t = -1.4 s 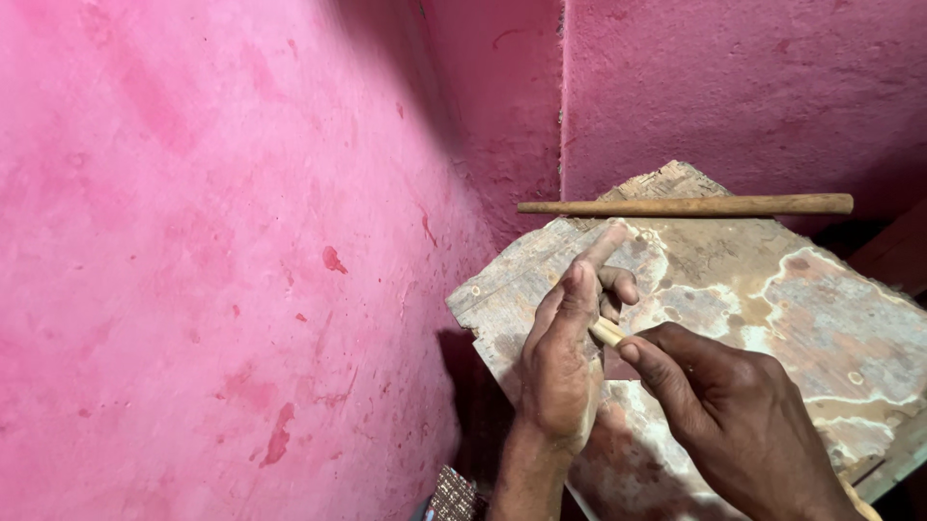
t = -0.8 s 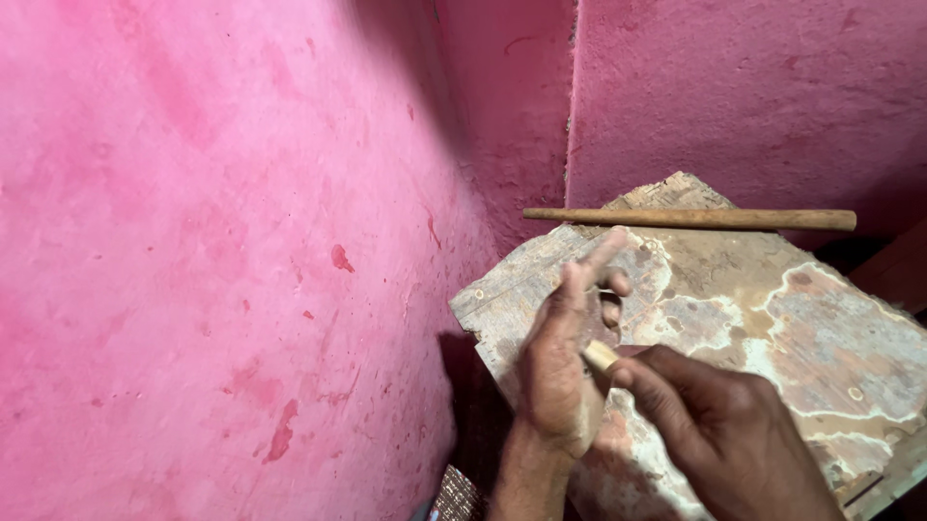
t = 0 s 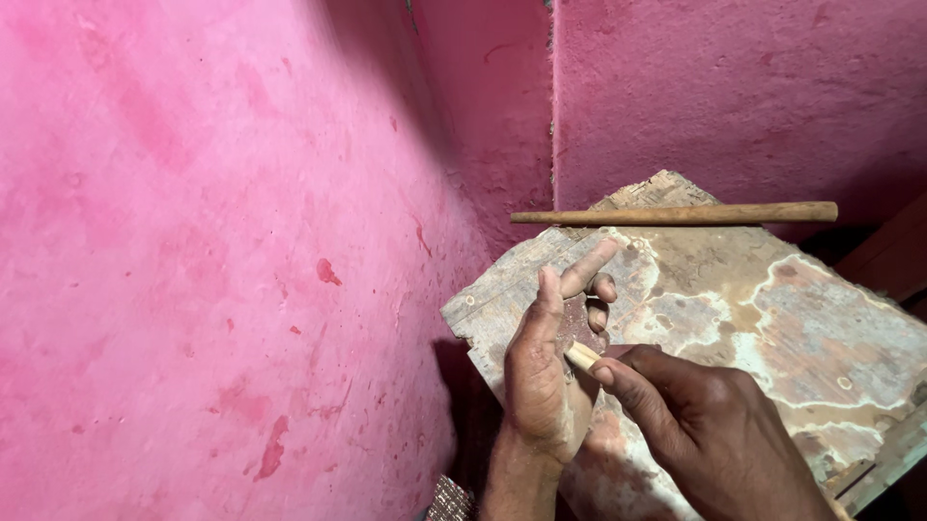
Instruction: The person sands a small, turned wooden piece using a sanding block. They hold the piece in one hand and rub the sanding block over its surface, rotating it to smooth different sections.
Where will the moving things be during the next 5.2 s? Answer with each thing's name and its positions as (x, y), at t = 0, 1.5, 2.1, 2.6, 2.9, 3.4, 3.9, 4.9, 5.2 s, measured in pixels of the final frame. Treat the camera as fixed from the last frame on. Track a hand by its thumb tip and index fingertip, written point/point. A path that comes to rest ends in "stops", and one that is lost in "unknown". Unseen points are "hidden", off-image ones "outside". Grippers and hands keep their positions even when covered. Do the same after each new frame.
right hand: (610, 368)/(606, 359) (612, 367)/(612, 368) (606, 370)/(608, 375) (612, 371)/(616, 385) (610, 363)/(608, 372) (617, 372)/(620, 382) (614, 371)/(617, 381) (607, 368)/(614, 384) (612, 365)/(619, 358)

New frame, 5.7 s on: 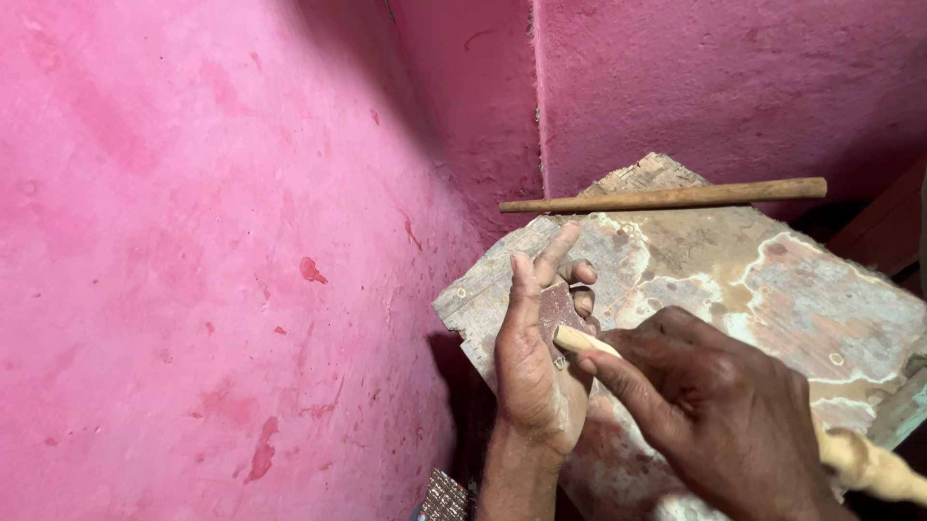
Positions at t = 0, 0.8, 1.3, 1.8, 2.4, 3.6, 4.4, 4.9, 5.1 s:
turned wooden spindle: (582, 342) (581, 338) (580, 343) (583, 349) (661, 308) (715, 267) (717, 273) (737, 279) (738, 283)
folded sandpaper piece with green backing: (561, 308) (562, 307) (567, 311) (571, 314) (632, 351) (569, 306) (579, 314) (599, 313) (604, 316)
left hand: (511, 257)/(574, 223) (508, 260)/(581, 226) (514, 258)/(592, 227) (519, 255)/(610, 227) (626, 283)/(674, 280) (563, 264)/(553, 242) (586, 273)/(562, 248) (606, 281)/(591, 253) (607, 286)/(595, 260)
right hand: (601, 360)/(620, 348) (599, 357)/(624, 353) (612, 357)/(628, 355) (616, 357)/(618, 353) (697, 313)/(666, 333) outside/(907, 245) outside/(923, 252) outside outside

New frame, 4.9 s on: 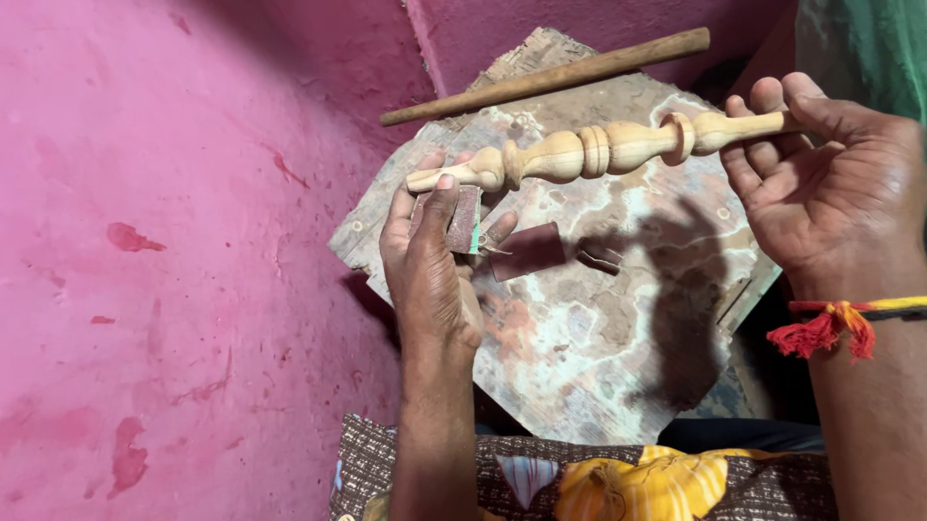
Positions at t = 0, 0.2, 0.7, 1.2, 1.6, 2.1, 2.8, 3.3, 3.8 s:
turned wooden spindle: (595, 151) (598, 155) (589, 154) (592, 162) (589, 162) (527, 189) (546, 213) (524, 240) (463, 322)
folded sandpaper piece with green backing: (455, 220) (463, 223) (456, 218) (459, 228) (449, 228) (439, 221) (456, 242) hidden hidden
left hand: (447, 178)/(439, 151) (453, 185)/(447, 159) (443, 182)/(441, 157) (432, 180)/(444, 163) (414, 176)/(435, 166) (407, 163)/(429, 143) (440, 184)/(456, 148) (427, 182)/(475, 183) (368, 215)/(425, 234)
right hand: (804, 92)/(795, 78) (804, 101)/(802, 82) (794, 102)/(788, 82) (792, 109)/(791, 90) (782, 64)/(761, 56) (551, 216)/(563, 180) (589, 227)/(575, 223) (531, 246)/(543, 234) (513, 238)/(516, 228)

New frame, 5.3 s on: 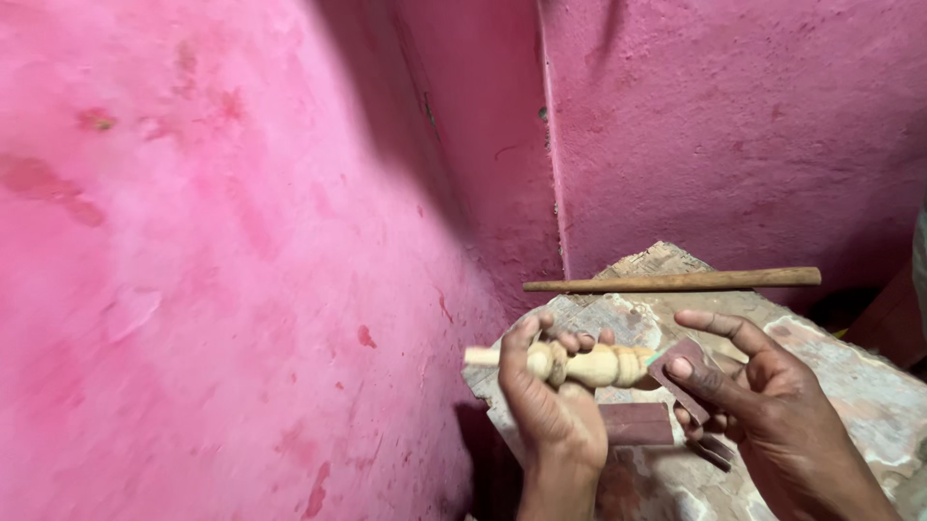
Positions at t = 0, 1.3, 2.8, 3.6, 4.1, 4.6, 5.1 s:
turned wooden spindle: (620, 365) (612, 412) (612, 430) (603, 427) (633, 437) (620, 400) (633, 444)
folded sandpaper piece with green backing: (691, 379) (647, 416) (681, 417) (663, 409) (635, 386) (669, 373) (745, 353)
left hand: (527, 321)/(545, 324) (590, 362)/(605, 383) (554, 356)/(576, 392) (536, 358)/(571, 393) (479, 348)/(530, 374) (559, 327)/(623, 337) (631, 368)/(678, 401)
right hand: (685, 363)/(682, 325) (659, 405)/(657, 390) (635, 404)/(635, 402) (640, 386)/(636, 380) (630, 489)/(617, 409) (701, 377)/(692, 353) (757, 336)/(749, 293)

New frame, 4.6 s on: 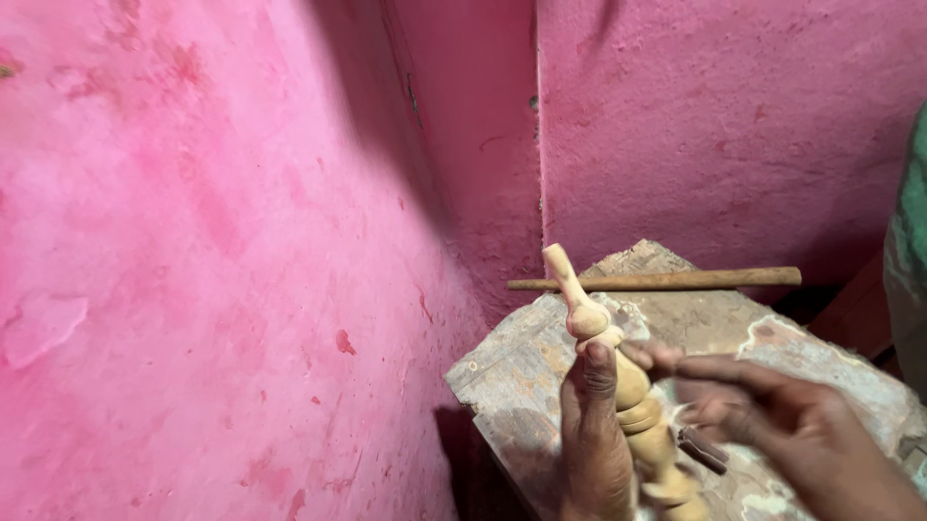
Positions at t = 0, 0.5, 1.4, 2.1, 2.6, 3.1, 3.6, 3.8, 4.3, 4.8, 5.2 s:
turned wooden spindle: (639, 415) (650, 460) (641, 377) (553, 368) (557, 374) (556, 373) (598, 391) (599, 394) (598, 392) (599, 384) (585, 376)
folded sandpaper piece with green backing: (681, 394) (756, 376) (765, 394) (831, 344) (750, 381) (694, 405) (726, 388) (729, 391) (732, 393) (749, 398) (735, 405)
left hand: (582, 342)/(641, 355) (649, 385)/(694, 419) (690, 410)/(671, 349) (595, 365)/(594, 351) (629, 382)/(606, 350) (628, 380)/(606, 353) (675, 403)/(655, 379) (672, 401)/(653, 379) (676, 393)/(653, 373) (673, 382)/(659, 375) (666, 376)/(651, 377)
right hand: (713, 398)/(703, 376) (769, 360)/(759, 319) (780, 356)/(755, 358) (853, 331)/(835, 302) (759, 364)/(756, 332) (694, 386)/(689, 360) (706, 373)/(706, 363) (707, 377)/(705, 365) (715, 383)/(709, 369) (720, 381)/(712, 369) (704, 388)/(700, 376)

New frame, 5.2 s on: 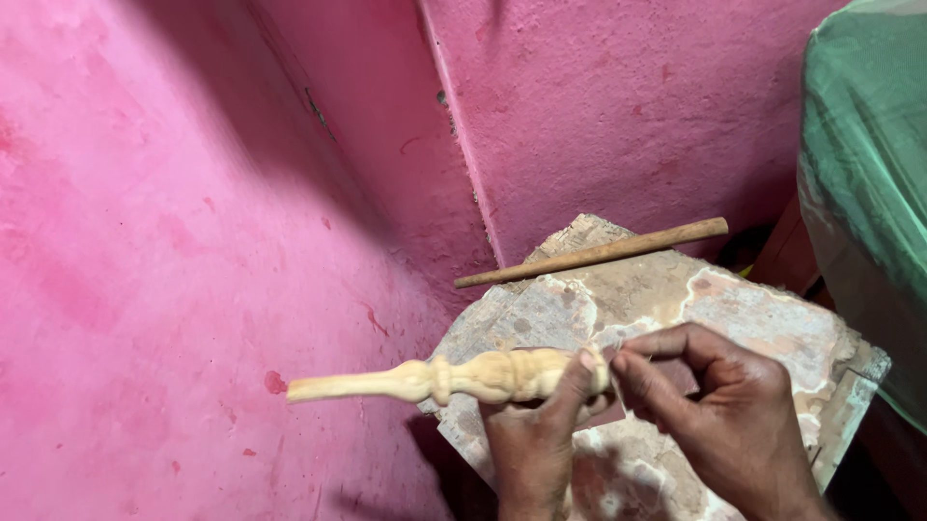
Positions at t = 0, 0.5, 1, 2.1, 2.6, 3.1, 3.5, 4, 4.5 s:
turned wooden spindle: (513, 376) (528, 380) (531, 380) (526, 375) (537, 385) (530, 387) (512, 367) (516, 360) (526, 349)
folded sandpaper piece with green backing: (659, 378) (671, 366) (665, 360) (664, 368) (665, 359) (659, 360) (652, 377) stops
left hand: (588, 362)/(577, 365) (603, 367)/(587, 367) (604, 373)/(584, 359) (605, 377)/(571, 345) (610, 380)/(573, 356) (603, 380)/(571, 352) (594, 374)/(560, 342) (595, 369)/(560, 335) (590, 367)/(562, 333)

